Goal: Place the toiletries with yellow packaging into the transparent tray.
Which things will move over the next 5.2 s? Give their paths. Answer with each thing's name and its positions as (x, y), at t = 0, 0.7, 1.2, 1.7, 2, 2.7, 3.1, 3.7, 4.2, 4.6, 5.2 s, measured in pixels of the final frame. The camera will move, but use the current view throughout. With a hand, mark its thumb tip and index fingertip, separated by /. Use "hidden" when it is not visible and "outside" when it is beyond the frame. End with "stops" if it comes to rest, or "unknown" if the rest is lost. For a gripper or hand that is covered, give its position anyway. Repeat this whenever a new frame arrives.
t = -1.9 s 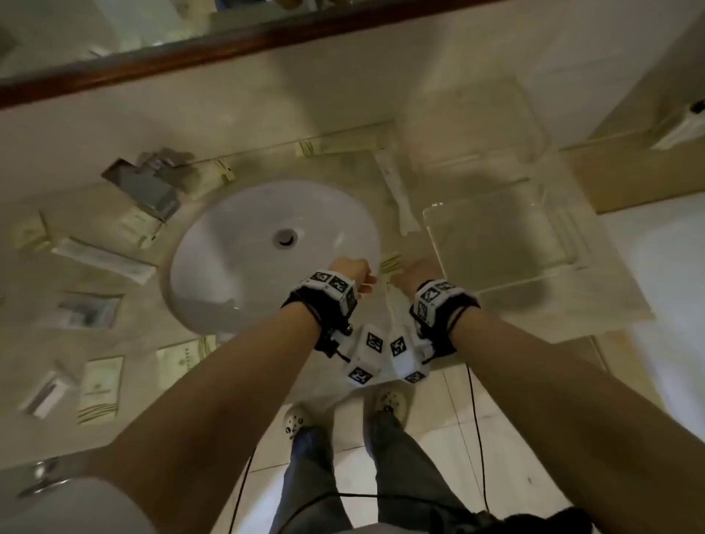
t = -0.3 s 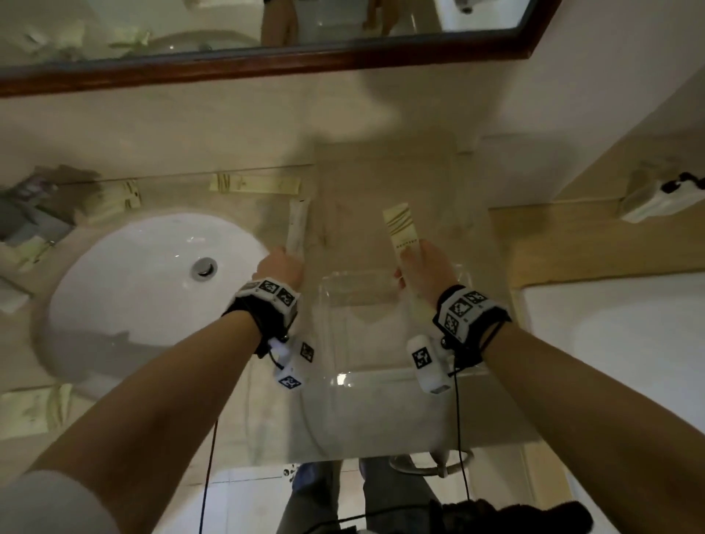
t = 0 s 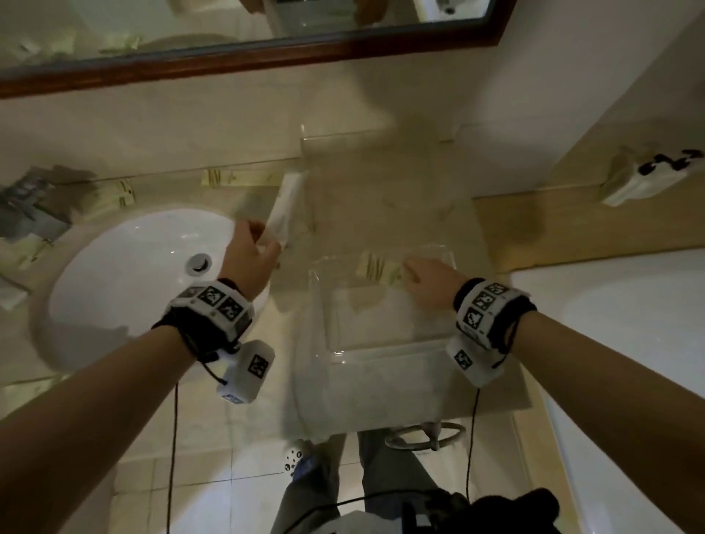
long yellow packet: (382, 270) (399, 330) (393, 308) (383, 317) (386, 320) (364, 325) stops
long white packet: (283, 209) (390, 305) (349, 344) stops
yellow sachet: outside outside outside outside outside outside outside outside (31, 362) (293, 272) hidden
wide yellow sachet: (28, 393) (28, 393) (28, 393) (28, 393) (28, 393) (28, 393) (28, 393) (44, 398) (71, 346) (301, 273) hidden
left hand: (275, 235)/(268, 232) (359, 311)/(364, 301) (383, 336)/(380, 332) (380, 329)/(371, 321) (376, 329)/(383, 324) (279, 304)/(275, 300) (48, 386)/(49, 381) outside (7, 363)/(13, 358) (277, 273)/(282, 275) (296, 252)/(300, 273)
right hand: (404, 276)/(404, 278) (424, 309)/(413, 311) (421, 296)/(412, 302) (394, 299)/(387, 298) (390, 309)/(384, 308) (322, 279)/(316, 281) (126, 338)/(124, 345) (22, 416)/(35, 375) (38, 341)/(64, 335) (288, 262)/(302, 262) (378, 232)/(385, 223)

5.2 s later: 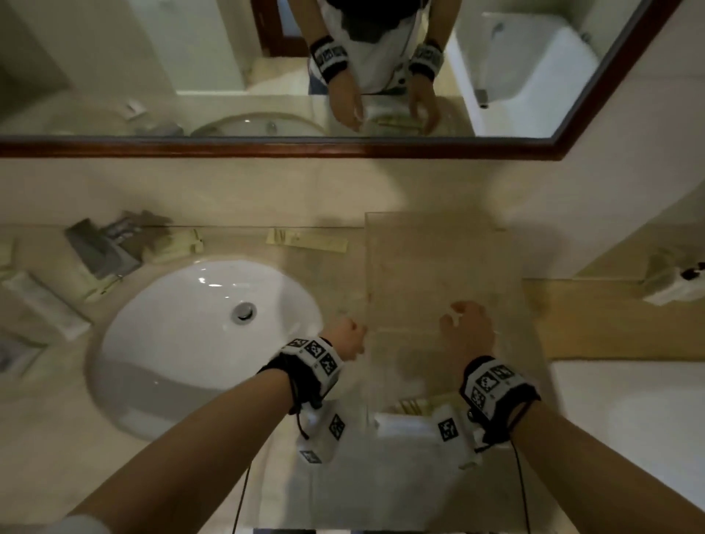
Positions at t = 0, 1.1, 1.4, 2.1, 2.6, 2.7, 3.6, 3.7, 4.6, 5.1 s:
long yellow packet: (307, 240) (294, 238) (290, 246) (433, 295) (492, 382) (479, 391) (460, 382) (458, 382) (436, 389) (430, 412)
yellow sachet: (174, 246) (192, 234) (193, 236) (361, 328) (459, 375) (460, 365) (449, 373) stops
left hand: (364, 325)/(363, 345) (189, 251)/(181, 237) (189, 249)/(192, 239) (361, 317)/(352, 322) (447, 359)/(445, 366) (445, 356)/(442, 362) (424, 413)/(430, 402) (424, 415)/(432, 405) (409, 424)/(418, 424) (413, 420)/(410, 407)
right hand: (446, 316)/(451, 307) (307, 243)/(315, 241) (306, 248)/(309, 250) (452, 305)/(451, 310) (520, 380)/(507, 379) (507, 388)/(491, 383) (487, 383)/(479, 381) (489, 384)/(479, 382) (470, 388)/(454, 376) (444, 405)/(442, 401)

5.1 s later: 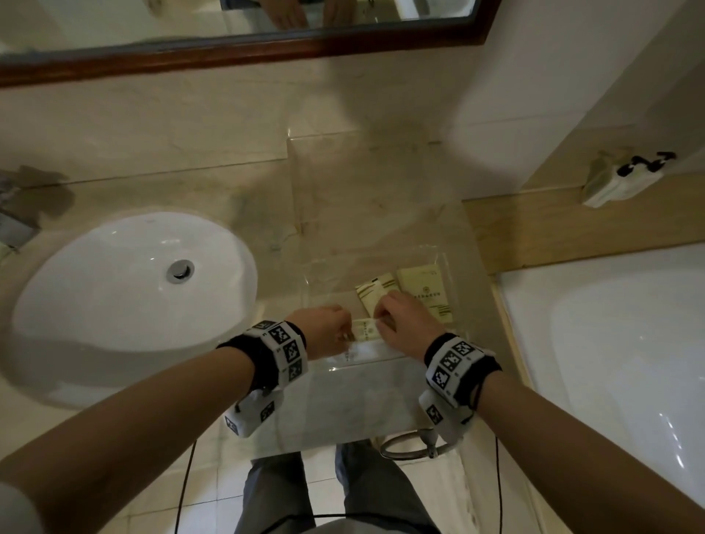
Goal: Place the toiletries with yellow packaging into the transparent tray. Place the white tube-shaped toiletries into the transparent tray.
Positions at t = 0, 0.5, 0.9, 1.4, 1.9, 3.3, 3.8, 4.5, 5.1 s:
cotton swab packet: hidden hidden outside outside outside (312, 280) (332, 282) (336, 288) (377, 270)
long white packet: outside outside outside outside outside (380, 323) (359, 329) (367, 343) (402, 329)
left hand: (349, 340)/(347, 329) (286, 296)/(290, 292) (20, 351)/(33, 343) outside outside (318, 277)/(305, 285) (330, 286)/(320, 292) (326, 285)/(320, 287) (361, 276)/(355, 272)
right hand: (379, 321)/(377, 318) (322, 278)/(317, 281) (74, 327)/(74, 335) outside outside (439, 300)/(431, 306) (390, 330)/(382, 323) (398, 337)/(377, 336) (406, 282)/(409, 284)

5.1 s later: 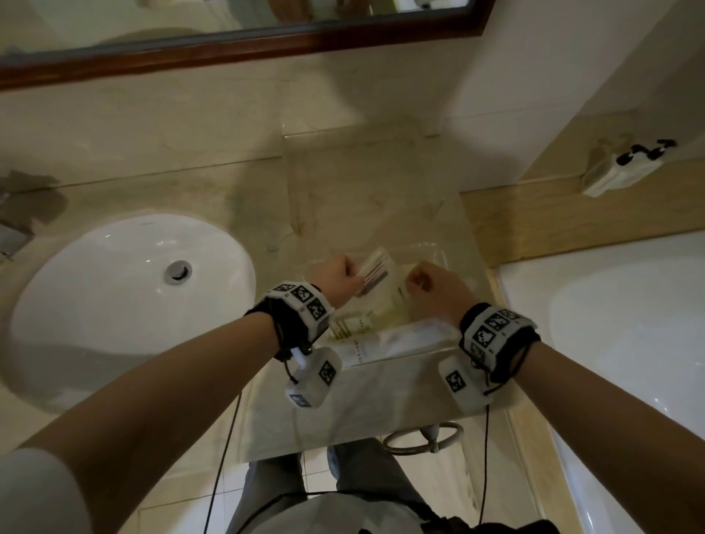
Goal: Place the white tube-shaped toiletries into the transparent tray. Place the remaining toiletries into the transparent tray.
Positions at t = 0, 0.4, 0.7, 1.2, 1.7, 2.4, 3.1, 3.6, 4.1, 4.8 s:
cotton swab packet: (376, 275) (418, 279) hidden hidden hidden hidden hidden hidden hidden hidden
left hand: (359, 277)/(353, 274) (391, 273)/(389, 273) (334, 275)/(334, 278) (19, 365)/(28, 369) outside outside outside outside outside outside
right hand: (405, 283)/(408, 284) (434, 273)/(444, 274) (389, 261)/(393, 262) (119, 293)/(128, 301) outside outside outside outside outside outside

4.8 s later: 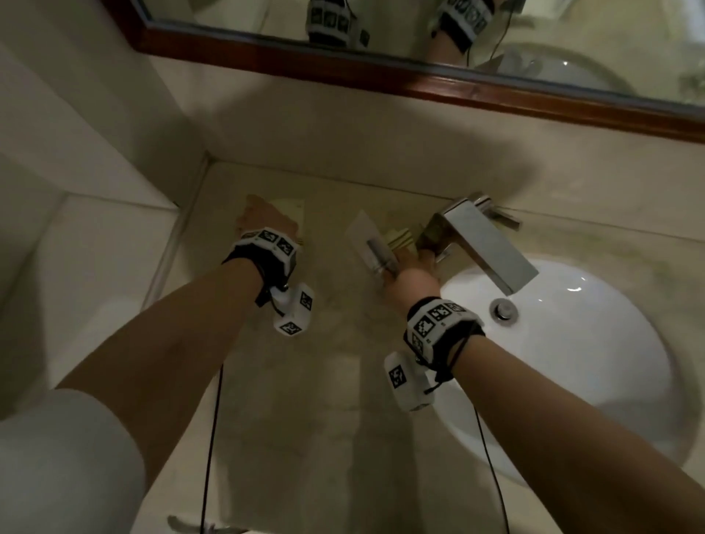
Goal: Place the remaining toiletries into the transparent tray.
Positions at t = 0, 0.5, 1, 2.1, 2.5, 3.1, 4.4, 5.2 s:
razor in clear packet: (373, 246) (441, 284) (513, 346) outside outside outside outside outside
yellow sachet: (399, 242) (468, 286) (549, 337) hidden hidden hidden outside outside
yellow sachet: (286, 215) (388, 252) (428, 279) outside outside outside outside outside
yellow sachet: (404, 272) (404, 272) (429, 301) outside outside hidden hidden hidden
left hand: (296, 222)/(249, 199) (394, 255)/(362, 229) (418, 275)/(398, 265) outside outside outside outside outside
right hand: (381, 266)/(392, 252) (449, 312)/(458, 313) (519, 356)/(522, 347) outside outside outside outside outside

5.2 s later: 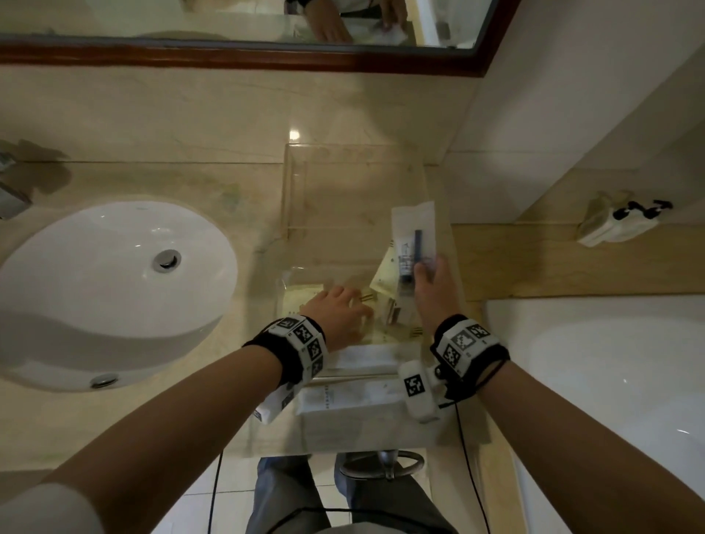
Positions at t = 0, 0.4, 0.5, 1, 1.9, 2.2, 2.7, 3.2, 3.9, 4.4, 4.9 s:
cotton swab packet: (394, 315) (394, 315) (394, 315) (394, 315) (394, 315) (394, 315) (405, 299) (390, 271) (334, 298) hidden hidden
razor in clear packet: (414, 246) (411, 267) (412, 267) (409, 267) (354, 282) (357, 283) (429, 268) (446, 277) (426, 275) (359, 275) (325, 300)
yellow sachet: (386, 274) (394, 289) (393, 289) (390, 287) hidden hidden hidden (363, 319) stops
left hand: (364, 333)/(372, 309) (353, 317)/(371, 293) (351, 316)/(366, 294) (345, 298)/(360, 283) (345, 328)/(341, 287) (347, 328)/(342, 288) (407, 316)/(387, 281) (385, 279)/(371, 278) (332, 313)/(335, 286) (358, 270)/(345, 262) (330, 290)/(325, 297)
right hand: (418, 261)/(418, 261) (417, 279)/(418, 283) (417, 279)/(418, 283) (417, 280)/(418, 284) (364, 290)/(365, 293) (368, 293)/(372, 298) (444, 273)/(441, 281) (459, 284)/(452, 288) (441, 279)/(437, 285) (387, 280)/(380, 291) (386, 318)/(386, 305)

